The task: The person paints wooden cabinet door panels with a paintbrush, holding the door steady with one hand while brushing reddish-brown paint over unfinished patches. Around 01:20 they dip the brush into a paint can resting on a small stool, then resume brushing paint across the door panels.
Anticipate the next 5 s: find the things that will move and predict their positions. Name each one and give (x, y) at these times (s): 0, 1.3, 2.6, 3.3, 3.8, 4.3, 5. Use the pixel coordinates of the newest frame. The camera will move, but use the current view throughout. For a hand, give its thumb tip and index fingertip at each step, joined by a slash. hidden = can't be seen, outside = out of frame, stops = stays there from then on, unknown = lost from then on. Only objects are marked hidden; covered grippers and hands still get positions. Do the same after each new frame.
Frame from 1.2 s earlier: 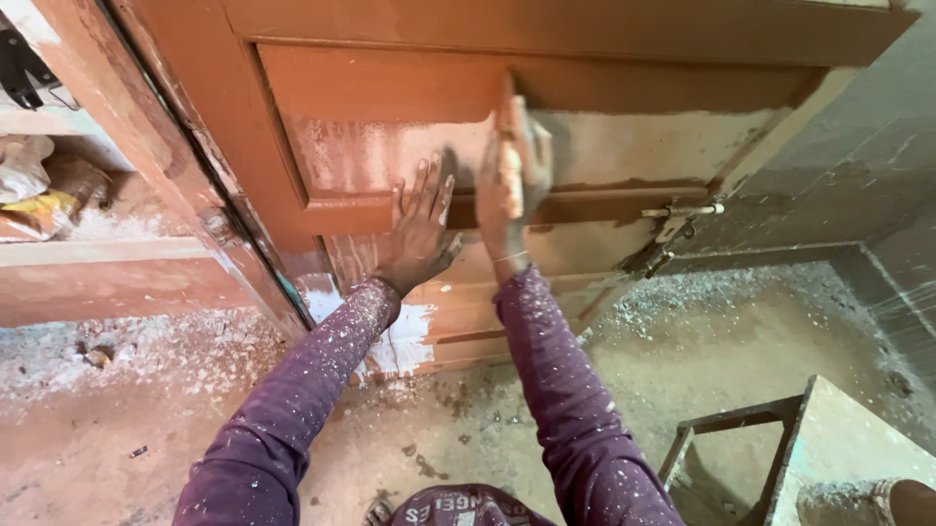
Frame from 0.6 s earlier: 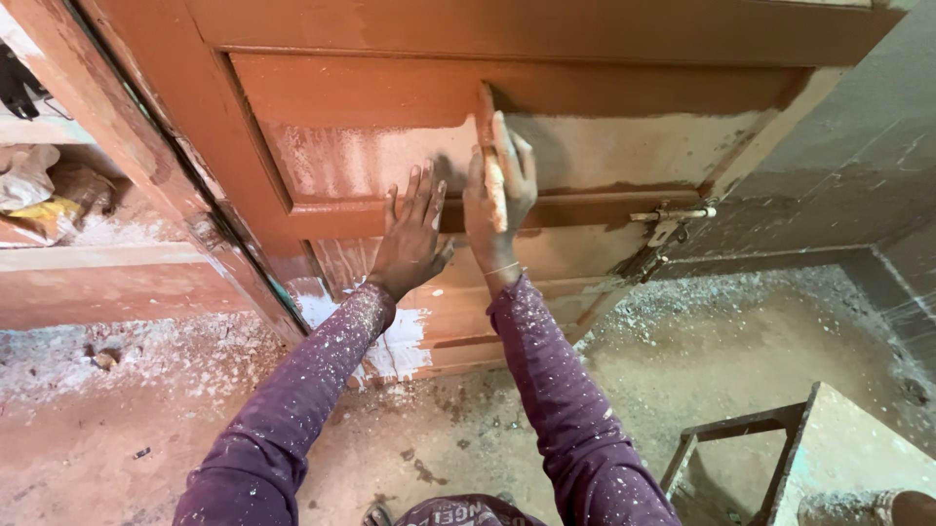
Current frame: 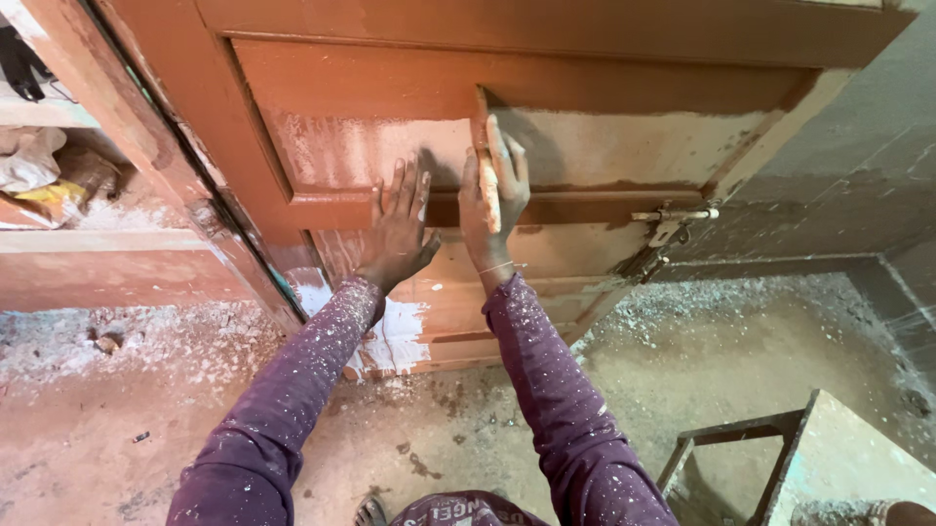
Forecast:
wooden-handled paintbrush: (486, 158) (445, 152) (442, 153) (399, 154) (383, 151) (286, 150) (399, 138)
left hand: (439, 233)/(423, 172) (414, 216)/(400, 154) (427, 231)/(414, 163) (397, 231)/(381, 169) (373, 223)/(355, 162) (344, 228)/(317, 168) (367, 223)/(345, 166)
right hand: (474, 152)/(491, 117) (434, 146)/(446, 109) (431, 144)/(443, 107) (389, 148)/(399, 108) (372, 143)/(376, 104) (272, 141)/(266, 98) (390, 138)/(396, 110)

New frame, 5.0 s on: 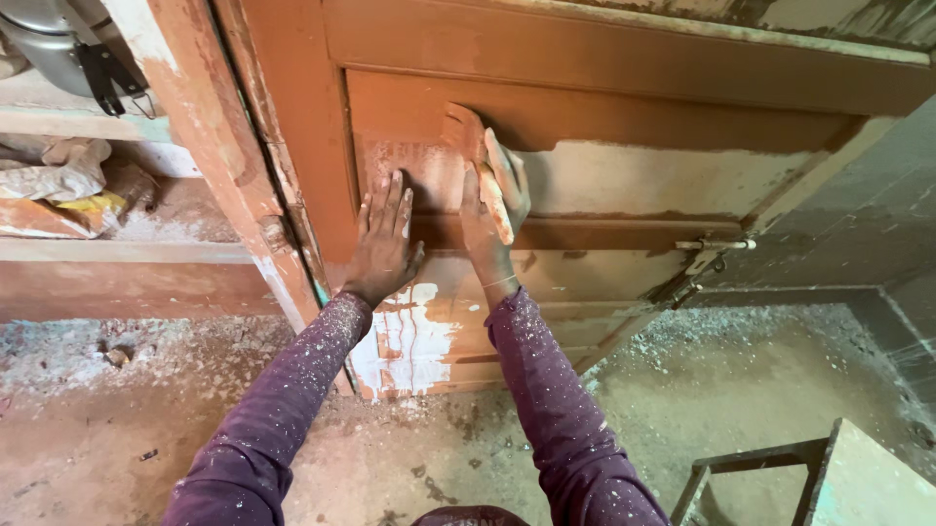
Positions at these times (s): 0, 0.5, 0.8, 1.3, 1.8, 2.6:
wooden-handled paintbrush: (481, 167) (541, 168) (559, 180) (438, 173) (394, 170) (552, 175)
left hand: (422, 245)/(406, 189) (454, 251)/(446, 195) (469, 252)/(460, 195) (405, 252)/(389, 196) (376, 251)/(351, 195) (492, 255)/(488, 198)
right hand: (471, 166)/(482, 141) (533, 168)/(554, 137) (549, 173)/(572, 142) (425, 165)/(437, 127) (382, 165)/(390, 126) (543, 175)/(566, 142)

